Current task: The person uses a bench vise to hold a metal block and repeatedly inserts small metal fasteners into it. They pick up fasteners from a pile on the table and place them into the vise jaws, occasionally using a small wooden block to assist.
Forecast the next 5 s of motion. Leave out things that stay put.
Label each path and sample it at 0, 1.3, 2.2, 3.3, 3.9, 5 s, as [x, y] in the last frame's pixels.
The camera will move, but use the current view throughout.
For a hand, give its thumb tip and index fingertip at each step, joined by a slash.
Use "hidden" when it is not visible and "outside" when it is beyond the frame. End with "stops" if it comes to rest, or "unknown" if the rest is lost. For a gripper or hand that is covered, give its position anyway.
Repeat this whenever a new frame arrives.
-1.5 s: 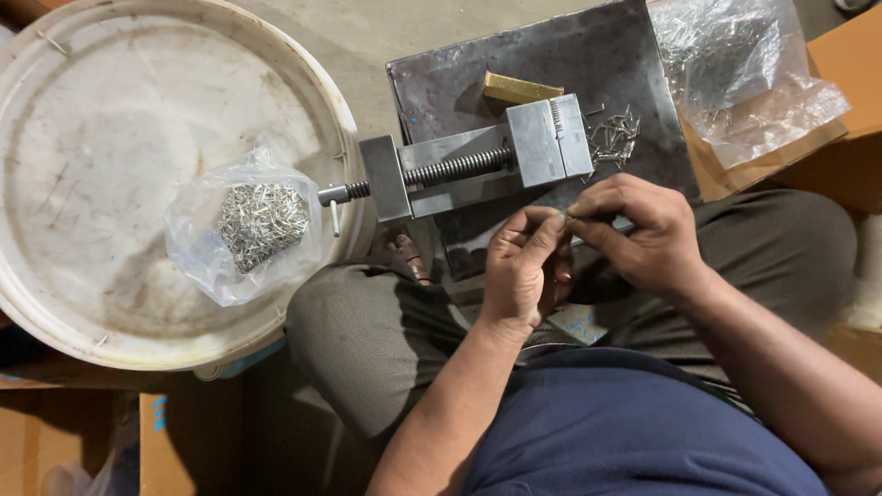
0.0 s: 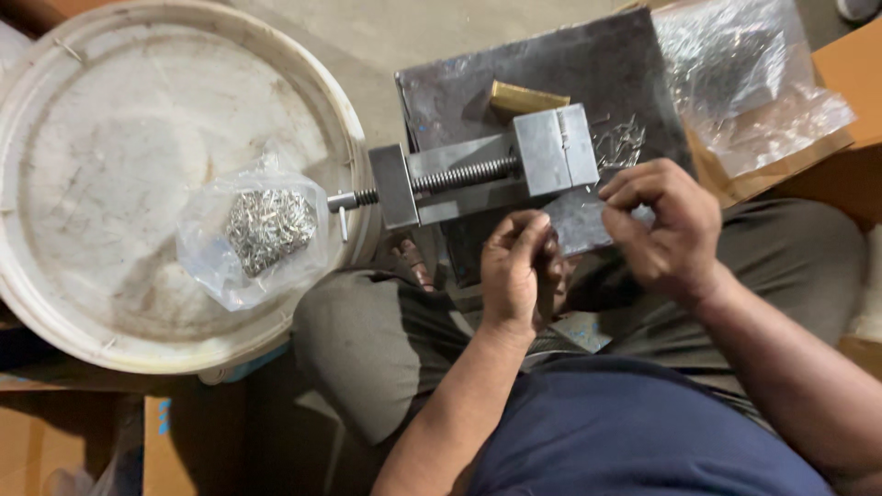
small bent metal pin: [593, 193] [573, 141] [575, 130] [568, 135] [568, 135] hidden
left hand: [541, 223]/[542, 228] [556, 218]/[555, 229] [557, 219]/[557, 230] [557, 221]/[560, 231] [549, 220]/[554, 227] [555, 218]/[559, 236]
right hand: [600, 204]/[616, 198] [590, 141]/[601, 130] [592, 145]/[602, 128] [591, 211]/[594, 195] [599, 161]/[602, 152] [585, 150]/[589, 138]

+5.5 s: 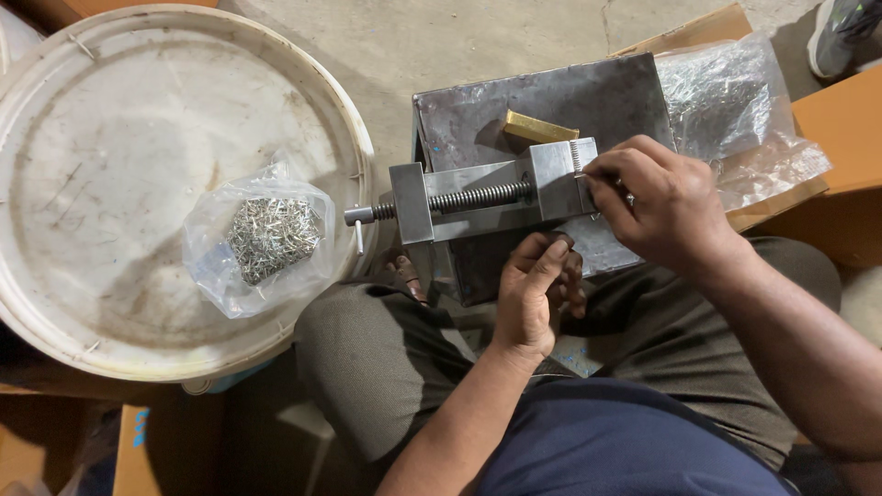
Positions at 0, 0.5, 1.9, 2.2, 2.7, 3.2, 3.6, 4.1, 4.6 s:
handful of small metal pins: [626, 183] [626, 183] [626, 183] [626, 183] [656, 164] [644, 194] [616, 183] [610, 176] [618, 175]
left hand: [561, 244]/[566, 261] [562, 245]/[567, 261] [558, 244]/[562, 259] [545, 246]/[553, 248] [530, 249]/[548, 243] [540, 250]/[553, 239] [534, 246]/[544, 243] [507, 244]/[523, 233] [515, 214]/[536, 217]
right hand: [591, 182]/[596, 172] [593, 180]/[598, 170] [586, 197]/[592, 185] [641, 170]/[640, 158] [588, 224]/[589, 192] [650, 201]/[645, 181] [589, 216]/[618, 178] [594, 194]/[606, 192] [604, 185]/[614, 185]

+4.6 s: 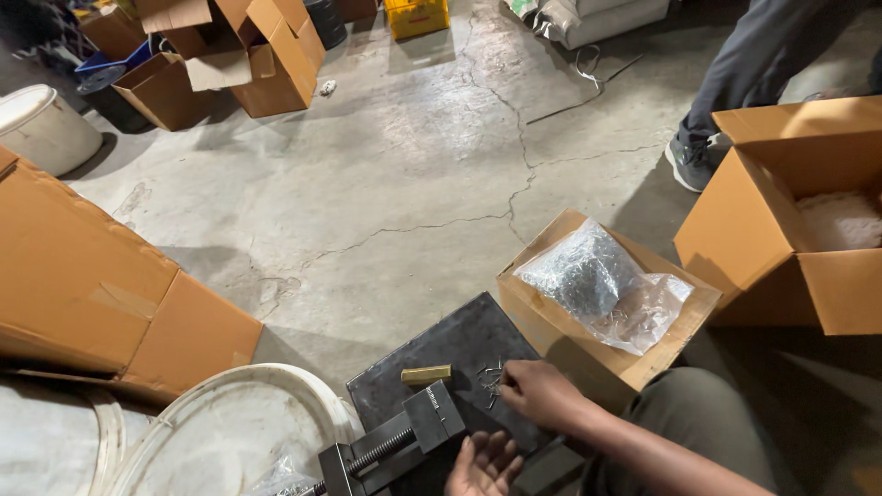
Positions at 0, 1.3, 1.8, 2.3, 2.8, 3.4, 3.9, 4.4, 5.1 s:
handful of small metal pins: [502, 382] [511, 447] [522, 489] [470, 494] [468, 492] [464, 494] [466, 495] outside outside
left hand: [464, 431]/[485, 425] [497, 418]/[511, 412] [501, 441]/[512, 450] [434, 465]/[466, 462] [427, 467]/[464, 463] [404, 487]/[455, 456] [404, 494]/[459, 456] [413, 487]/[466, 457] [456, 463]/[466, 480]
right hand: [500, 390]/[511, 385] [510, 433]/[508, 415] [516, 453]/[514, 438] [462, 422]/[462, 414] [459, 417]/[459, 408] outside/[476, 482] outside outside [480, 475]/[478, 464]

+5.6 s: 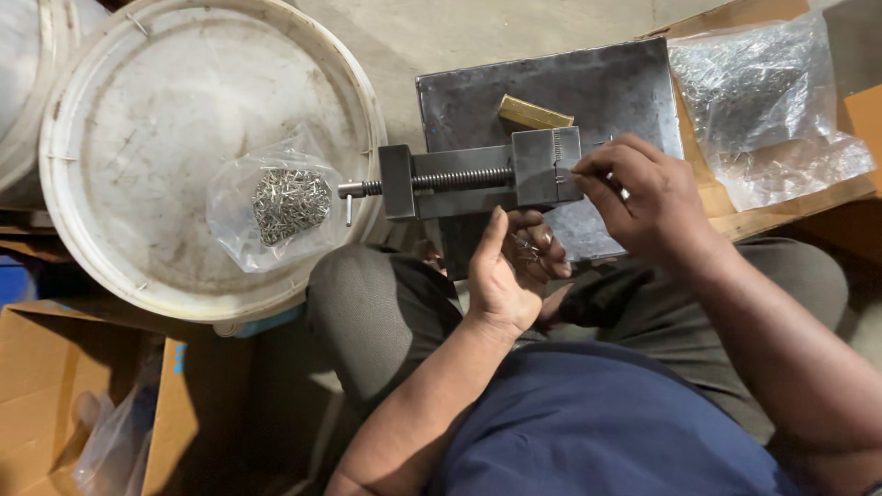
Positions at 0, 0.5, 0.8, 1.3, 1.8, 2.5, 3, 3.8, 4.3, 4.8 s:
handful of small metal pins: [529, 251] [525, 248] [529, 251] [526, 263] [532, 256] [545, 260] [543, 250] [541, 259] [530, 246] [532, 246]
small bent metal pin: hidden hidden hidden hidden hidden hidden hidden [545, 247] [567, 177] [564, 177]
left hand: [494, 211]/[534, 221] [474, 213]/[537, 213] [468, 215]/[541, 212] [465, 219]/[554, 207] [497, 220]/[546, 220] [542, 234]/[549, 248] [526, 221]/[534, 238] [533, 230]/[542, 244] [517, 219]/[523, 251] [520, 223]/[527, 251]
right hand: [582, 181]/[586, 173] [569, 183]/[572, 170] [574, 233]/[574, 220] [535, 269]/[533, 246] [542, 258]/[544, 245] [557, 248]/[558, 237] [561, 240]/[551, 227] [551, 251]/[557, 241] [583, 178]/[588, 170] [572, 182]/[577, 170]

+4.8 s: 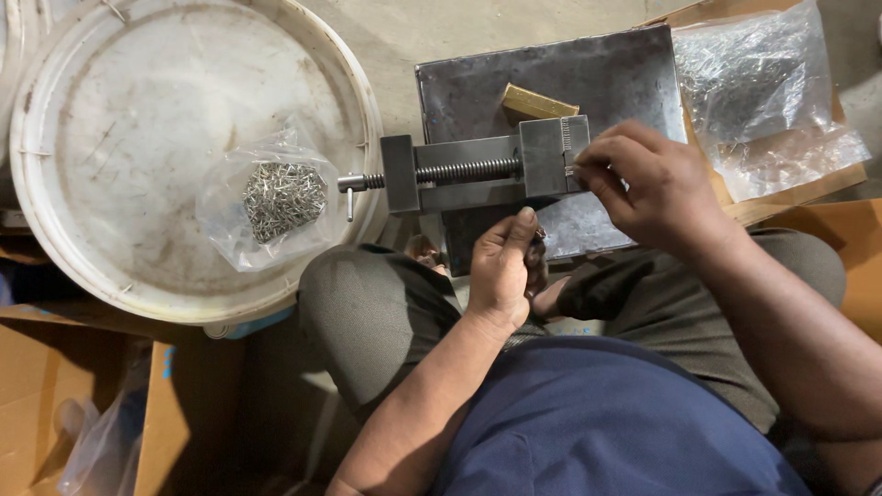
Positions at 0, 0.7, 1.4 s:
right hand: [580, 172]/[585, 160] [554, 250]/[554, 228] [578, 220]/[589, 212]

